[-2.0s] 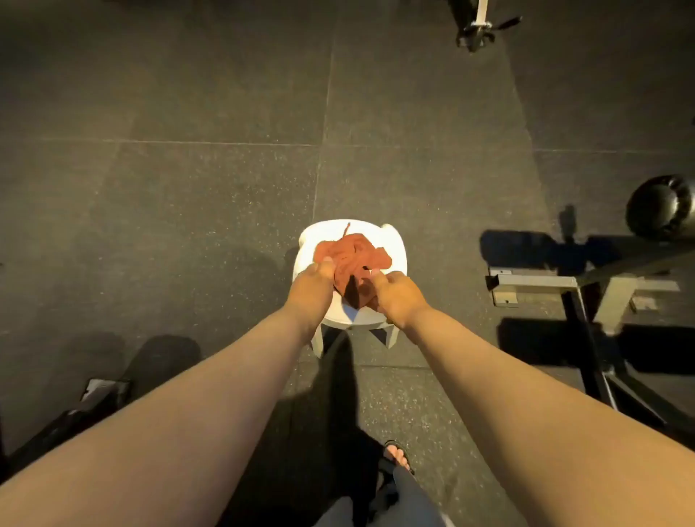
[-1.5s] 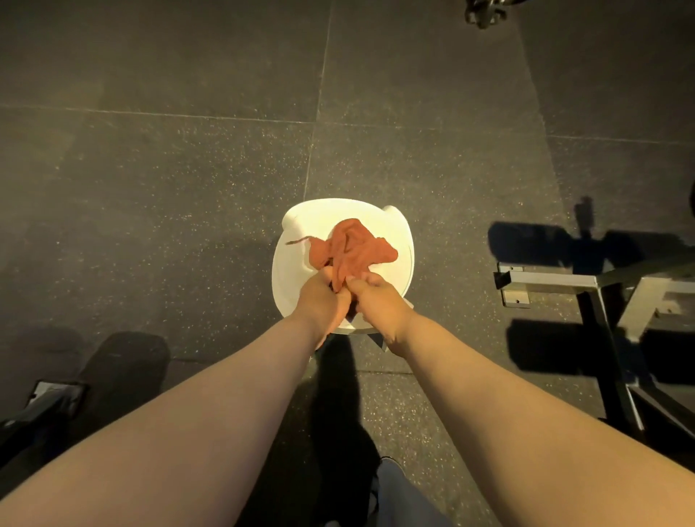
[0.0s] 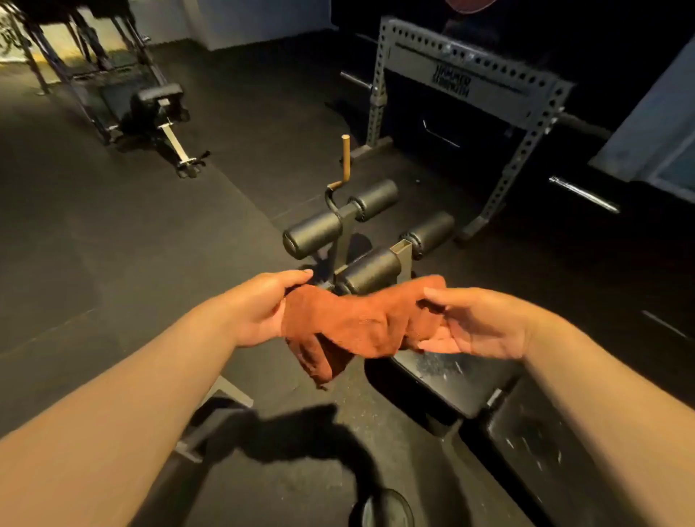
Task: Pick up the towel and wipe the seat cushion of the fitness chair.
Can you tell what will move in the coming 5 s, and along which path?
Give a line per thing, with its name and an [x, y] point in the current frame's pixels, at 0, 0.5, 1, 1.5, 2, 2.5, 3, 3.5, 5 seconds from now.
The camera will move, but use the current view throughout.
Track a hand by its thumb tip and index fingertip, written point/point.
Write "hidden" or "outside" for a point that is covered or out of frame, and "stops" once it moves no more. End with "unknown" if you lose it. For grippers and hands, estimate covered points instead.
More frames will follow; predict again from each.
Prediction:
orange towel: [361, 324] [411, 316] [410, 251] [413, 247] [435, 228] [509, 234] [495, 241] [448, 282] [457, 315]
left hand: [313, 270]/[330, 286] [354, 262]/[340, 257] [371, 223]/[366, 232] [401, 210]/[413, 195] [437, 201]/[435, 196] [488, 203]/[495, 214] [460, 211]/[471, 225] [432, 254]/[430, 263] [431, 316]/[439, 311]
right hand: [425, 290]/[408, 300] [476, 316]/[469, 290] [454, 223]/[458, 245] [419, 213]/[418, 213] [443, 218]/[457, 251] [526, 248]/[516, 248] [507, 266]/[502, 262] [471, 304]/[464, 291] [464, 326]/[462, 317]

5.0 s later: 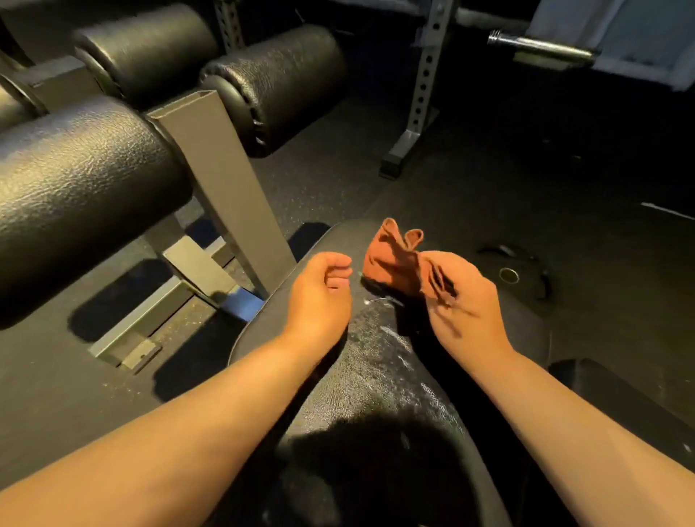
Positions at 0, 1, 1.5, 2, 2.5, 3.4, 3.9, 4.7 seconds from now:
orange towel: [397, 263] [374, 307] [375, 281] [377, 268] [374, 272] [388, 310] [411, 290] [407, 284]
left hand: [336, 286]/[350, 265] [292, 290]/[278, 297] [343, 290]/[350, 261] [343, 297]/[349, 261] [339, 287]/[347, 259] stops
right hand: [422, 286]/[410, 263] [381, 304]/[389, 267] [378, 283]/[389, 248] [358, 292]/[357, 259] [360, 301]/[357, 266] [384, 320]/[388, 278] [394, 287]/[410, 259] [372, 289]/[376, 257]

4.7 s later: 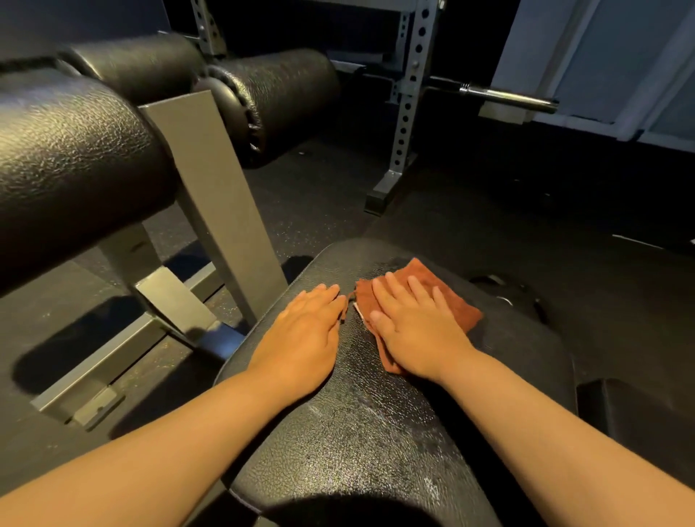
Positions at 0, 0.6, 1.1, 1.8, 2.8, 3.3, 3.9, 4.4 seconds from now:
orange towel: [413, 302] [395, 321] [407, 301] [397, 308] [390, 266] [379, 273] [394, 305] [443, 331]
left hand: [335, 311]/[346, 281] [335, 315]/[343, 279] [327, 314]/[338, 282] [332, 304]/[340, 270] [339, 284]/[343, 253] [338, 285]/[344, 256] [334, 288]/[342, 260] [342, 320]/[350, 283]
right hand: [375, 309]/[377, 275] [363, 348]/[353, 300] [375, 312]/[379, 281] [375, 328]/[361, 292] [352, 266]/[354, 242] [346, 273]/[355, 242] [384, 313]/[375, 279] [432, 336]/[424, 301]

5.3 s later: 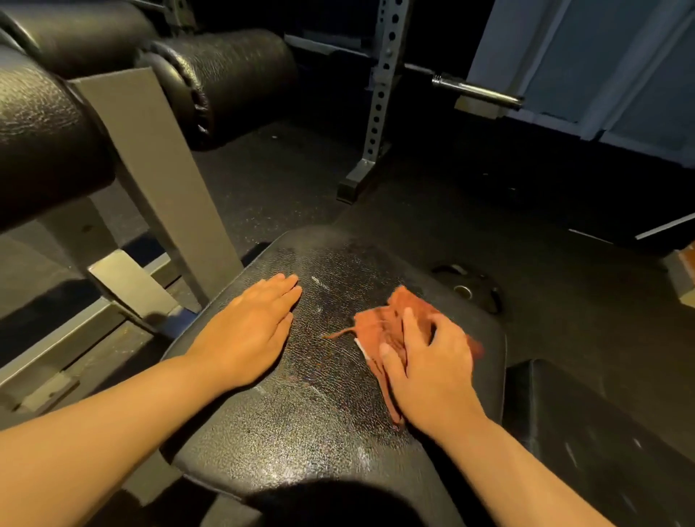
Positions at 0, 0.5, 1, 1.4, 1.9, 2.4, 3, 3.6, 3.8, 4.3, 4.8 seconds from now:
orange towel: [402, 337] [418, 336] [331, 312] [324, 307] [321, 335] [360, 402] [416, 317] [332, 308] [361, 282] [330, 292] [328, 324]
left hand: [292, 310]/[301, 278] [326, 342]/[333, 308] [271, 336]/[279, 295] [260, 328]/[276, 288] [264, 336]/[280, 298] [331, 362]/[347, 318] [336, 352]/[344, 310] [280, 337]/[298, 309] [277, 327]/[292, 306] [272, 305]/[293, 281] [257, 326]/[275, 294]
right hand: [387, 347]/[406, 316] [397, 354]/[400, 313] [297, 340]/[314, 294] [289, 327]/[304, 284] [281, 378]/[289, 317] [343, 451]/[339, 376] [386, 324]/[399, 291] [305, 327]/[307, 294] [328, 290]/[332, 260] [294, 303]/[293, 270] [301, 340]/[299, 298]

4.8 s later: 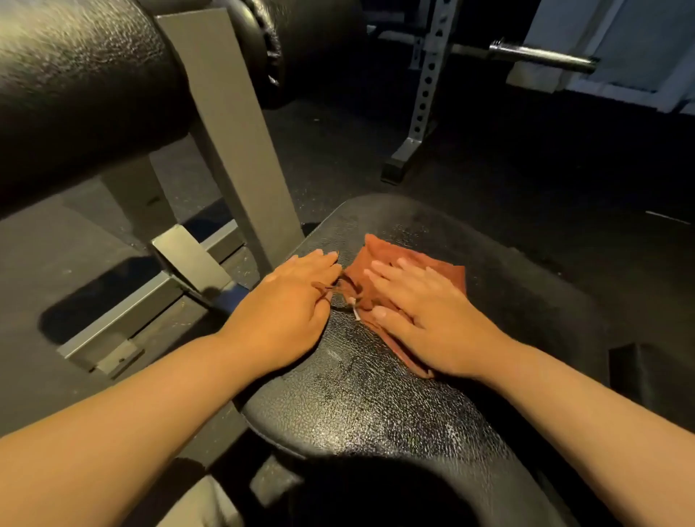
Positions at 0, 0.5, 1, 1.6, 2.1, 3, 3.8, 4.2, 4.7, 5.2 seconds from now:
orange towel: [402, 291] [417, 287] [417, 257] [394, 271] [419, 240] [423, 240] [417, 261] [433, 310] [378, 325] [438, 382]
left hand: [325, 292]/[342, 261] [324, 305]/[334, 270] [332, 276]/[343, 245] [336, 263]/[345, 229] [345, 244]/[351, 215] [347, 245]/[351, 216] [346, 245]/[352, 219] [333, 277]/[347, 249] [320, 294]/[337, 267] [394, 342]/[413, 309]
right hand: [375, 307]/[368, 265] [393, 299]/[384, 260] [379, 262]/[387, 232] [369, 289]/[355, 256] [395, 244]/[391, 222] [386, 246]/[389, 222] [381, 269]/[385, 239] [398, 324]/[398, 279] [327, 351]/[326, 300] [392, 429]/[378, 372]

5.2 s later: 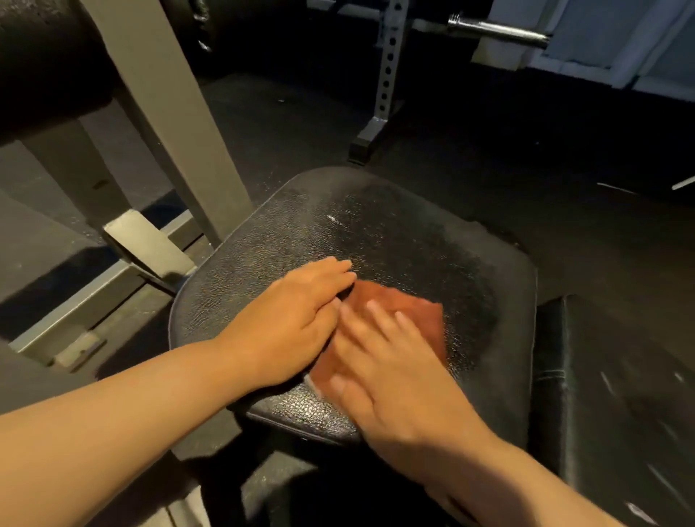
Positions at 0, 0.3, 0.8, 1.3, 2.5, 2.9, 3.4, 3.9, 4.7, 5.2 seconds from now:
orange towel: [380, 335] [458, 287] [481, 281] [460, 297] [432, 369] [433, 343] [392, 334] [311, 317] [272, 265] [286, 259]
left hand: [337, 300]/[358, 270] [397, 305]/[411, 264] [419, 295]/[427, 259] [417, 289]/[426, 246] [396, 312]/[415, 278] [367, 331]/[384, 294] [402, 382]/[422, 338] [366, 357]/[383, 317] [317, 264]/[326, 237] [334, 255]/[330, 257]
right hand: [335, 378]/[327, 331] [429, 301]/[427, 261] [441, 297]/[442, 259] [434, 307]/[418, 267] [420, 408]/[394, 354] [392, 369]/[401, 313] [446, 338]/[438, 282] [401, 327]/[399, 285] [374, 261]/[387, 229] [364, 233]/[378, 207]

